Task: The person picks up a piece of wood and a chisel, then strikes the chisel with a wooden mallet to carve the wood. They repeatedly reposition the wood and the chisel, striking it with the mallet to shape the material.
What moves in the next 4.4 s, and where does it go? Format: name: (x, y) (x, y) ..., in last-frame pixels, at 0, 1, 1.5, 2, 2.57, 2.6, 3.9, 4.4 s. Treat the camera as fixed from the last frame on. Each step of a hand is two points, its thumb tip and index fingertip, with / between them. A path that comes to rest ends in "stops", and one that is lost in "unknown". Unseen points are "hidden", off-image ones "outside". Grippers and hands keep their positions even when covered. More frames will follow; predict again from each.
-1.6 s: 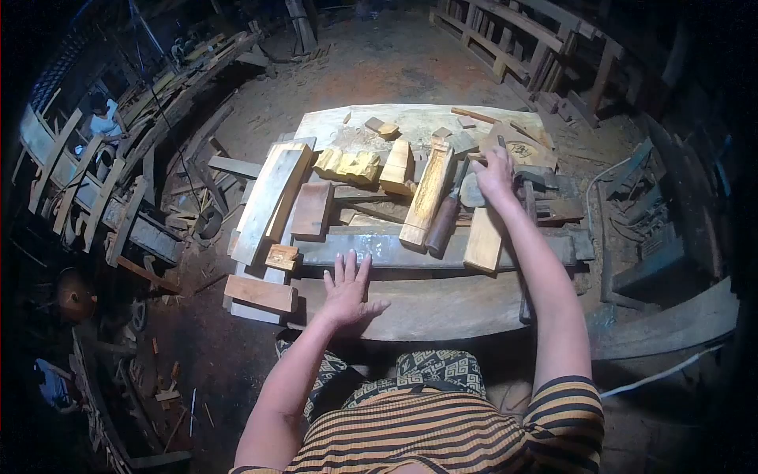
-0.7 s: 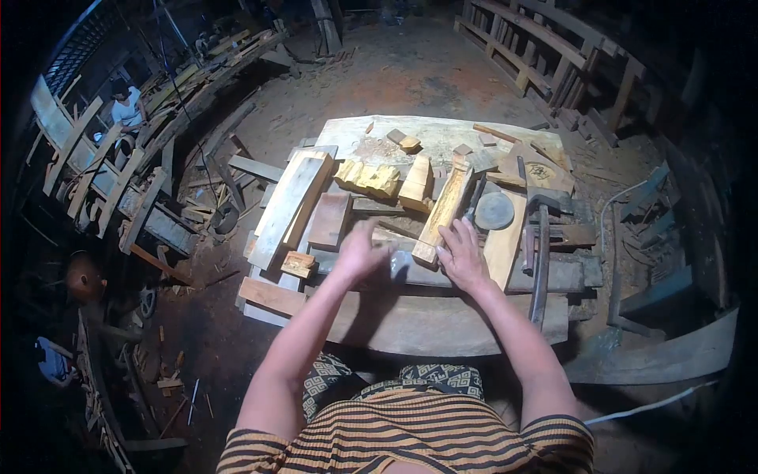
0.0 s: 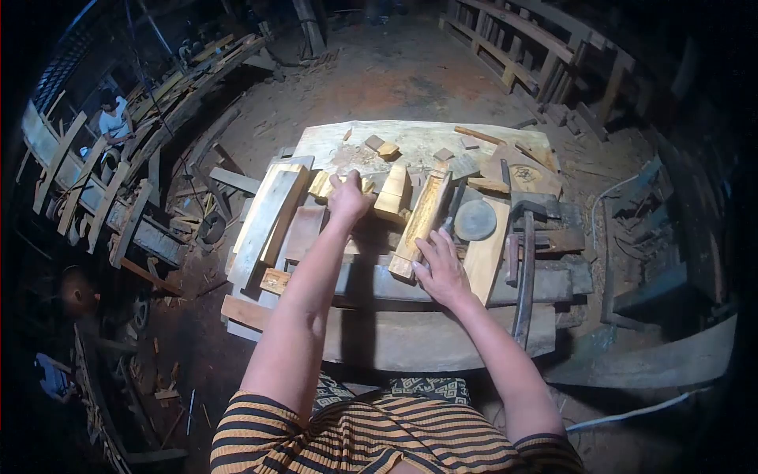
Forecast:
carved yellow wood block: (338, 186) (344, 317) (339, 315) (354, 326) (340, 336) stops
chisel with dark wooden handle: (451, 218) (451, 218) (451, 218) (438, 242) (396, 309) (382, 323) (257, 329) (256, 328)
long wooden mallet block: (422, 222) (422, 222) (422, 222) (422, 222) (422, 222) (422, 222) (422, 224) (440, 218)
left hand: (373, 197)/(355, 176) (336, 365)/(350, 328) (335, 350)/(306, 314) (324, 338)/(327, 300) (329, 349)/(297, 302) (330, 349)/(297, 300) (284, 315)/(280, 312) (274, 321)/(270, 308)
right hand: (418, 265)/(421, 241) (414, 267)/(417, 243) (408, 265)/(424, 232) (423, 258)/(441, 225) (412, 333)/(393, 305) (400, 350)/(379, 320) (406, 246)/(435, 210) (420, 231)/(431, 216)

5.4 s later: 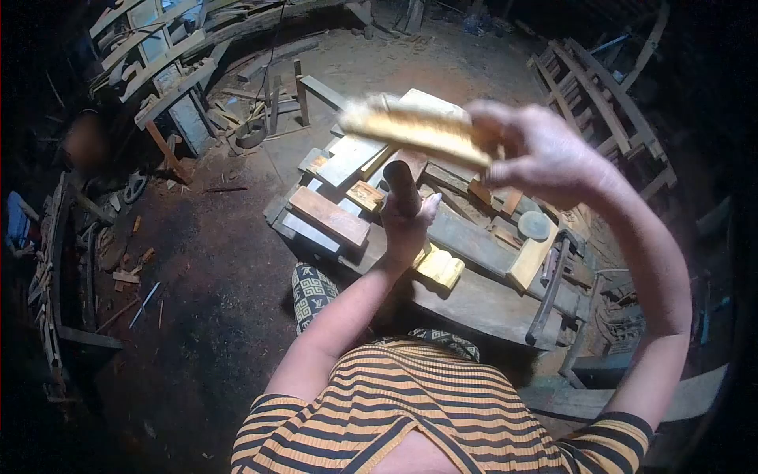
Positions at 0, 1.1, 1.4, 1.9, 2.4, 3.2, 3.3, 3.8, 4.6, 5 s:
chisel with dark wooden handle: (406, 201) (402, 197) (383, 192) (452, 220) (483, 258) (492, 266) (492, 266) (491, 263) (393, 197) (397, 192)
long wooden mallet block: (426, 136) (461, 162) (472, 273) (470, 279) (551, 231) (632, 289) (626, 313) (560, 275) (473, 293) (524, 115)
left hand: (436, 198)/(422, 200) (427, 189)/(417, 190) (396, 175)/(387, 179) (469, 232)/(461, 218) (493, 271)/(492, 252) (503, 275)/(502, 259) (502, 275)/(502, 259) (504, 269)/(502, 253) (412, 190)/(403, 190) (417, 188)/(412, 193)
right hand: (495, 181)/(474, 124) (495, 225)/(493, 174) (477, 290)/(465, 287) (477, 292)/(463, 289) (543, 260)/(544, 238) (570, 330)/(608, 285) (575, 339)/(605, 291) (536, 331)/(563, 286) (469, 323)/(476, 299) (523, 164)/(516, 83)

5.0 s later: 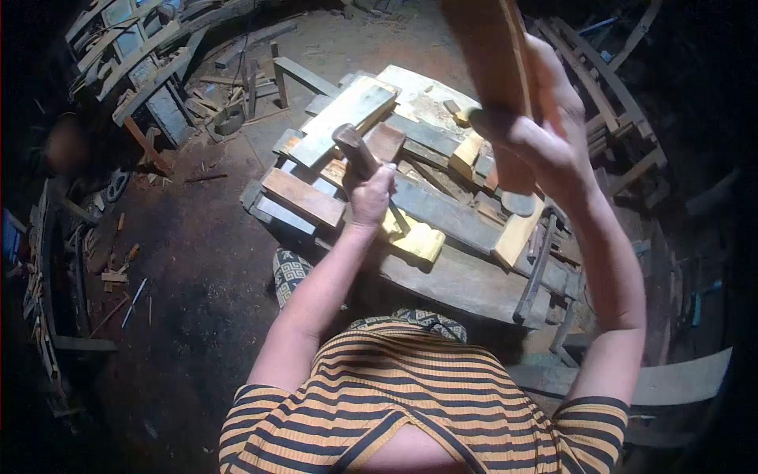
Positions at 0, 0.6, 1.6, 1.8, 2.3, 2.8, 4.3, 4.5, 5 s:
chisel with dark wooden handle: (367, 168) (377, 167) (385, 174) (408, 183) (476, 236) (483, 241) (361, 174) (361, 174) (368, 178)
long wooden mallet block: (500, 77) (408, 112) (473, 219) (460, 268) (613, 268) (535, 277) (486, 146) (413, 80) (354, 134)
left hand: (390, 164)/(385, 169) (398, 164)/(392, 169) (412, 173)/(399, 166) (436, 187)/(427, 176) (487, 251)/(486, 232) (496, 255)/(494, 238) (384, 169)/(376, 162) (381, 173)/(374, 169) (389, 175)/(383, 173)
right hand: (498, 129)/(488, 42) (440, 131)/(437, 100) (477, 263)/(486, 223) (460, 301)/(472, 275) (567, 302)/(583, 274) (518, 326)/(552, 283) (508, 237)/(515, 161) (427, 147)/(414, 60) (391, 148)/(391, 102)

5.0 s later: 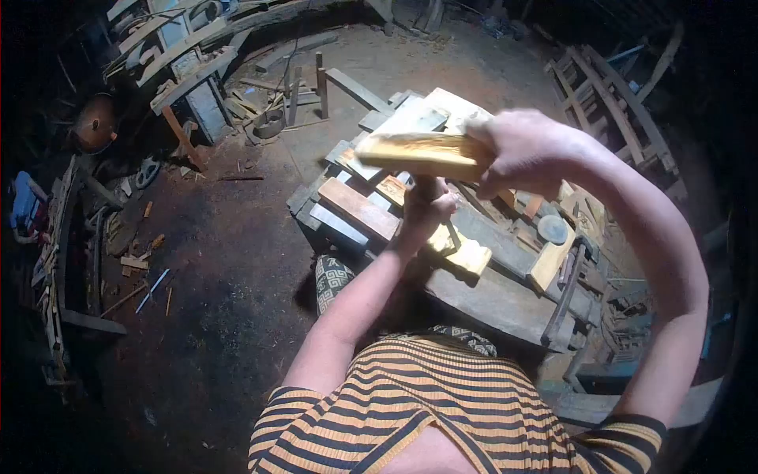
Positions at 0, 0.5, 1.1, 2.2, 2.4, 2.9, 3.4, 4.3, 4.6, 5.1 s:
chisel with dark wooden handle: (434, 197) (432, 191) (448, 198) (529, 264) (530, 266) (529, 264) (462, 199) (464, 196) (472, 196) (479, 197)
long wooden mallet block: (444, 156) (460, 154) (498, 277) (572, 298) (640, 320) (596, 303) (506, 292) (610, 115) (529, 77) (576, 101)
left hand: (453, 196)/(448, 194) (452, 196)/(449, 197) (470, 200)/(462, 195) (541, 275)/(540, 261) (540, 276)/(539, 262) (540, 275)/(538, 260) (480, 213)/(478, 208) (485, 207)/(478, 183) (489, 208)/(485, 177) (491, 206)/(487, 187)
right hand: (479, 174)/(476, 133) (514, 202)/(512, 164) (494, 306)/(499, 287) (551, 342)/(578, 305) (597, 344)/(616, 314) (553, 335)/(576, 307) (501, 322)/(507, 307) (584, 209)/(585, 148) (582, 182)/(567, 109) (579, 206)/(575, 135)

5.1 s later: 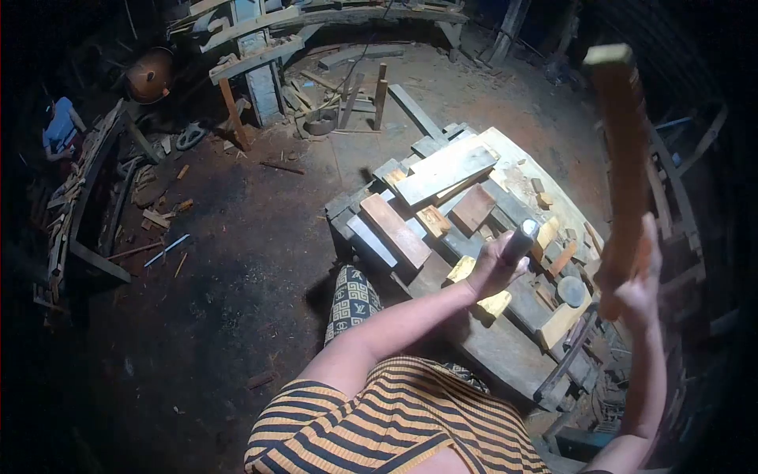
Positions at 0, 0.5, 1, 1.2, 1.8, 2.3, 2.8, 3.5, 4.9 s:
chisel with dark wooden handle: (514, 249) (488, 237) (477, 233) (501, 248) (542, 324) (542, 320) (523, 265) (470, 245) (468, 236)
long wooden mallet block: (625, 184) (539, 315) (506, 341) (506, 341) (589, 362) (590, 359) (589, 353) (506, 227) (506, 334)
left hand: (523, 260)/(523, 241) (509, 252)/(502, 247) (498, 231)/(493, 232) (521, 258)/(516, 259) (549, 330)/(550, 320) (550, 326)/(553, 314) (531, 281)/(532, 272) (490, 239)/(485, 239) (490, 233)/(483, 229)
right hand: (605, 282)/(616, 214) (523, 353)/(534, 335) (492, 367)/(500, 354) (494, 366)/(501, 353) (554, 395)/(582, 370) (553, 399)/(585, 375) (550, 383)/(568, 363) (547, 268)/(553, 231) (492, 363)/(502, 351)

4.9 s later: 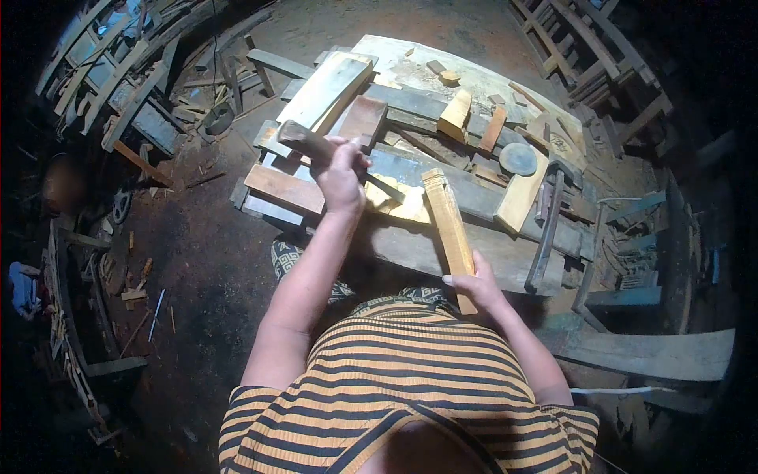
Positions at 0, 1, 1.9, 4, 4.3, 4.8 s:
chisel with dark wooden handle: (334, 160) (463, 207) (464, 197) (376, 148) (329, 157) (339, 147)
long wooden mallet block: (451, 239) (510, 227) (544, 221) (523, 108) (465, 243) (467, 226)
left hand: (358, 143)/(348, 143) (479, 212)/(469, 194) (478, 205)/(468, 185) (405, 148)/(400, 153) (344, 140)/(337, 142) (369, 139)/(364, 148)
right hand: (447, 278)/(457, 259) (494, 263)/(507, 229) (511, 278)/(529, 236) (540, 214)/(544, 144) (477, 294)/(493, 268) (482, 277)/(503, 242)

